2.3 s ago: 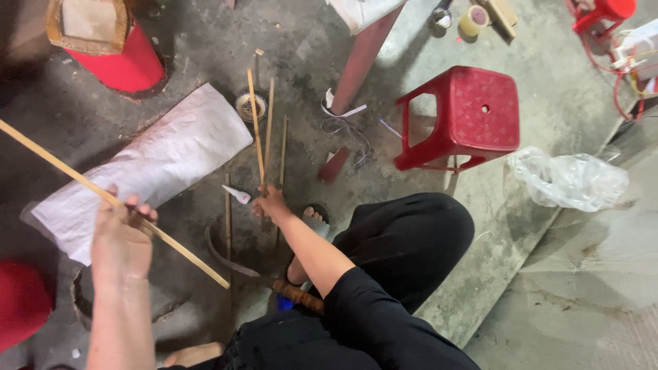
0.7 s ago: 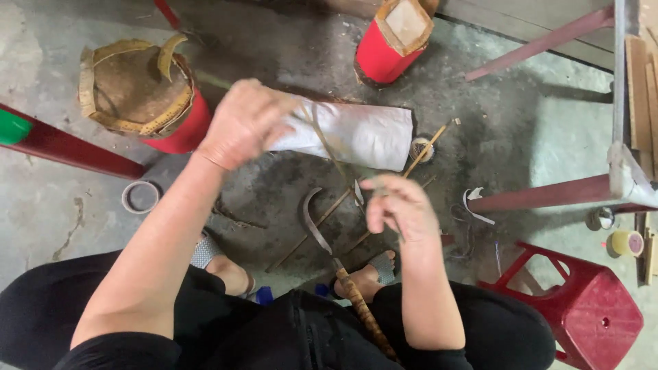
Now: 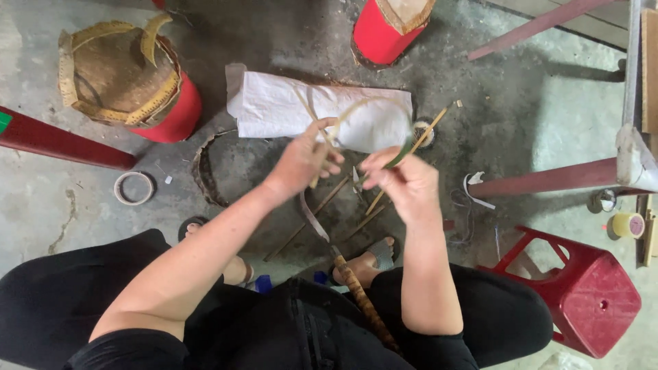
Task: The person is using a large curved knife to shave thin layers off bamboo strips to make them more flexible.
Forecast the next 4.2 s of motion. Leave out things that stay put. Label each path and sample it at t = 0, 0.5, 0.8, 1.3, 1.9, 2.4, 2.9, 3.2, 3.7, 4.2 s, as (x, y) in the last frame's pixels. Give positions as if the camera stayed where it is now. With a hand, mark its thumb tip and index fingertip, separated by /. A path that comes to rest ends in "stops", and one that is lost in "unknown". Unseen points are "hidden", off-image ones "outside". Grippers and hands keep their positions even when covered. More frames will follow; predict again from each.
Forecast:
green-backed bamboo strip: (375, 101) (353, 132) (324, 157) (393, 113) (387, 139) (389, 167) (385, 140) (377, 127) (331, 117) (279, 76)
left hand: (324, 141)/(336, 122) (328, 137)/(337, 110) (329, 131)/(340, 110) (351, 158)/(351, 144) (344, 169)/(351, 170) (349, 185)/(360, 180) (346, 175)/(352, 175) (353, 173)/(358, 177) (316, 153)/(325, 159) (266, 130)/(274, 130)
right hand: (366, 175)/(364, 172) (320, 187)/(312, 185) (311, 182)/(308, 180) (365, 159)/(372, 148) (412, 137)/(405, 131) (397, 142)/(387, 130) (395, 140)/(396, 118) (357, 160)/(351, 156) (332, 144)/(327, 142) (335, 158)/(337, 156)

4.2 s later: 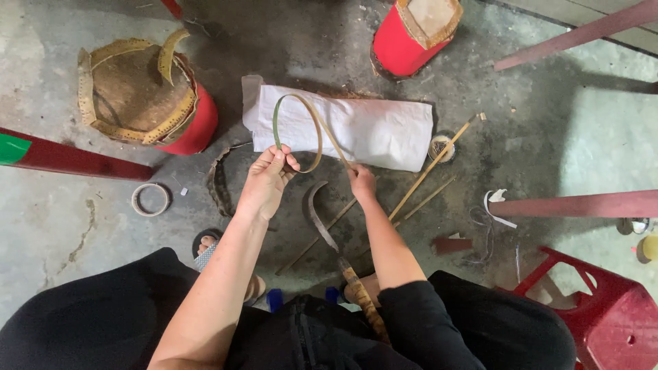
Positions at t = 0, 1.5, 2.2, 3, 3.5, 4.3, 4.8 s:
green-backed bamboo strip: (296, 97) (351, 130) (351, 205) (338, 226) (328, 193) (228, 167) (236, 183)
greenish bamboo strip: (335, 144) (313, 214) (313, 214) (313, 214) (313, 214) (331, 153) (283, 150)
left hand: (282, 151)/(289, 152) (294, 173)/(304, 170) (315, 195)/(330, 186) (312, 195)/(329, 197) (318, 197)/(324, 206) (210, 134)/(221, 124) (269, 138)/(264, 106)
right hand: (349, 171)/(352, 168) (358, 159)/(354, 138) (338, 175)/(321, 164) (333, 194)/(318, 194) (339, 189)/(326, 179) (338, 187)/(346, 172) (324, 191)/(315, 177)

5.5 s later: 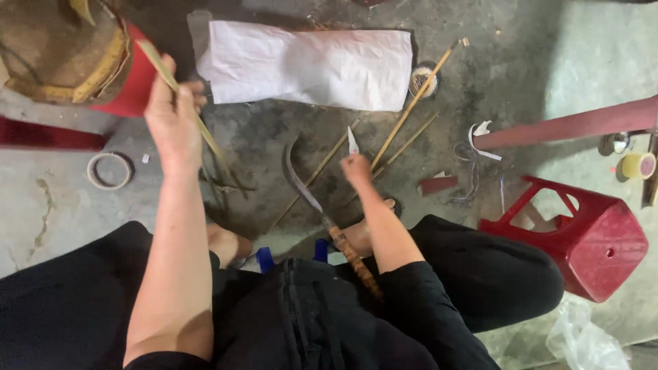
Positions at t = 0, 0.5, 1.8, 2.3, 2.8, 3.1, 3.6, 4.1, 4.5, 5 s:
greenish bamboo strip: (193, 118) (223, 129) (245, 134) stops
tan bamboo strip: (315, 175) (331, 165) (298, 119) (250, 93) (238, 128) (253, 151) (241, 142) stops
yellow bamboo strip: (411, 108) (411, 108) (411, 108) (409, 110) (386, 52) (336, 42) (217, 105) (204, 95) (196, 109) (277, 125)
large curved knife with wooden handle: (328, 222) (328, 222) (328, 222) (328, 222) (328, 222) (328, 222) (328, 222) (328, 222) (327, 214) (354, 223)
left hand: (181, 85)/(165, 56) (205, 99)/(195, 77) (287, 96)/(302, 97) (211, 74)/(221, 63) (199, 86)/(207, 81) (228, 101)/(219, 90) (277, 97)/(245, 64) (201, 114)/(206, 106) (203, 120)/(216, 114) (263, 132)/(276, 133)
right hand: (344, 156)/(347, 159) (327, 167)/(328, 171) (311, 133)/(310, 124) (374, 144)/(383, 147) (372, 110)/(370, 103) (336, 120)/(328, 111) (318, 127)/(304, 117) (295, 160)/(309, 132) (291, 195)/(299, 179) (330, 176)/(328, 139)

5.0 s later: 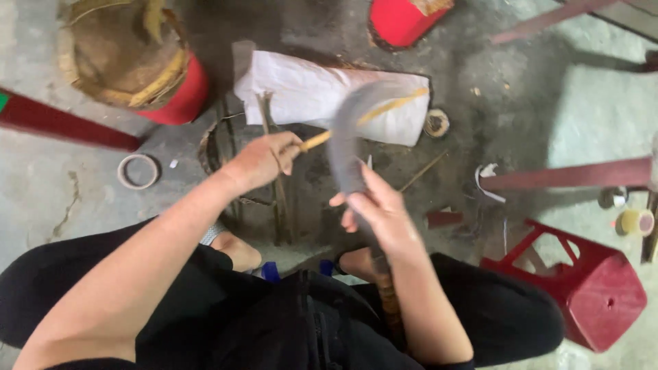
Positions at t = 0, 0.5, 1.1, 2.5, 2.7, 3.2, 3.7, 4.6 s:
yellow bamboo strip: (314, 142) (362, 158) (343, 160) (339, 158) (336, 155) (324, 155) (318, 153) (341, 164)
large curved knife with wooden handle: (372, 238) (352, 242) (347, 243) (350, 240) (354, 240) (349, 243) (356, 240) (379, 241)
left hand: (293, 149)/(303, 152) (304, 178)/(305, 190) (297, 181)/(303, 191) (303, 180)/(297, 185) (304, 179)/(299, 181) (285, 175)/(290, 172) (288, 172)/(292, 172) (296, 179)/(305, 166)
right hand: (351, 195)/(352, 161) (321, 211)/(329, 159) (319, 210)/(328, 156) (315, 206)/(328, 151) (330, 200)/(342, 150) (316, 208)/(332, 150) (331, 194)/(340, 147) (348, 198)/(364, 144)

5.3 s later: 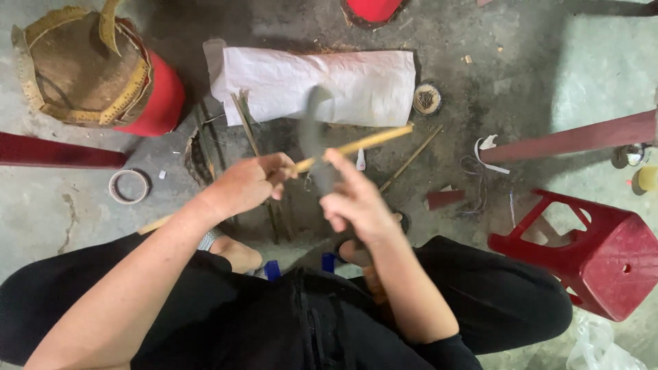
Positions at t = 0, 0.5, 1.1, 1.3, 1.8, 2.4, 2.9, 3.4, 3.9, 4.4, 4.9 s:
yellow bamboo strip: (283, 173) (290, 169) (280, 167) (282, 168) (258, 168) (246, 169) (292, 135) (386, 154) (353, 151) (343, 157) (326, 162)
large curved knife with wooden handle: (356, 238) (342, 239) (342, 240) (349, 235) (364, 235) (422, 214) (371, 231) (409, 225) (348, 251) (367, 235) (343, 244)
left hand: (285, 169)/(291, 177) (282, 176)/(295, 178) (275, 176)/(285, 166) (285, 171)/(292, 169) (276, 163)/(279, 174) (250, 161)/(254, 184) (309, 131)/(304, 133) (233, 145)/(244, 130) (289, 184)/(297, 178) (265, 194)/(280, 186) (298, 179)/(302, 181)
right hand: (328, 201)/(335, 146) (305, 204)/(315, 150) (312, 204)/(324, 142) (319, 198)/(327, 140) (340, 194)/(344, 143) (416, 165)/(434, 124) (354, 179)/(339, 158) (415, 168)/(397, 139) (316, 213)/(317, 158) (346, 188)/(354, 137) (315, 205)/(326, 145)

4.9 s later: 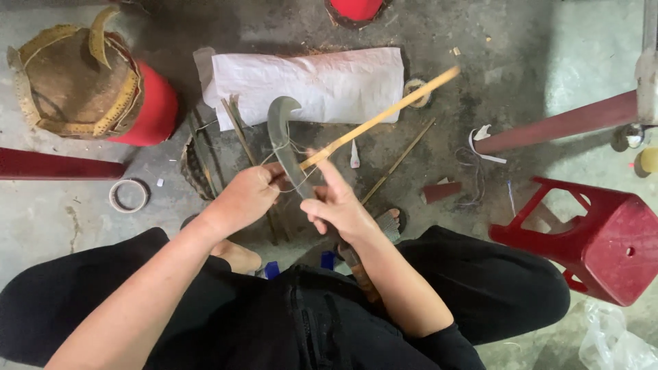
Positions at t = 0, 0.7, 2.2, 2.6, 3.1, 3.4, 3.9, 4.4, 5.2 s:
yellow bamboo strip: (317, 158) (280, 177) (288, 163) (291, 167) (279, 164) (271, 178) (257, 164) (247, 186) (237, 161)
large curved knife with wooden handle: (337, 238) (361, 229) (369, 224) (346, 238) (357, 236) (365, 228) (364, 224) (382, 213) (374, 215)
left hand: (289, 176)/(295, 178) (275, 180)/(283, 190) (296, 164)/(309, 159) (289, 175)/(295, 176) (282, 171)/(289, 166) (286, 173)/(289, 178) (274, 160)/(276, 162) (263, 172)/(277, 188) (235, 147)/(238, 148)
right hand: (307, 201)/(316, 142) (334, 186)/(341, 134) (345, 179)/(356, 128) (312, 199)/(322, 139) (321, 190)/(331, 132) (339, 179)/(349, 129) (341, 176)/(350, 130) (364, 164)/(369, 125) (358, 159)/(357, 130)

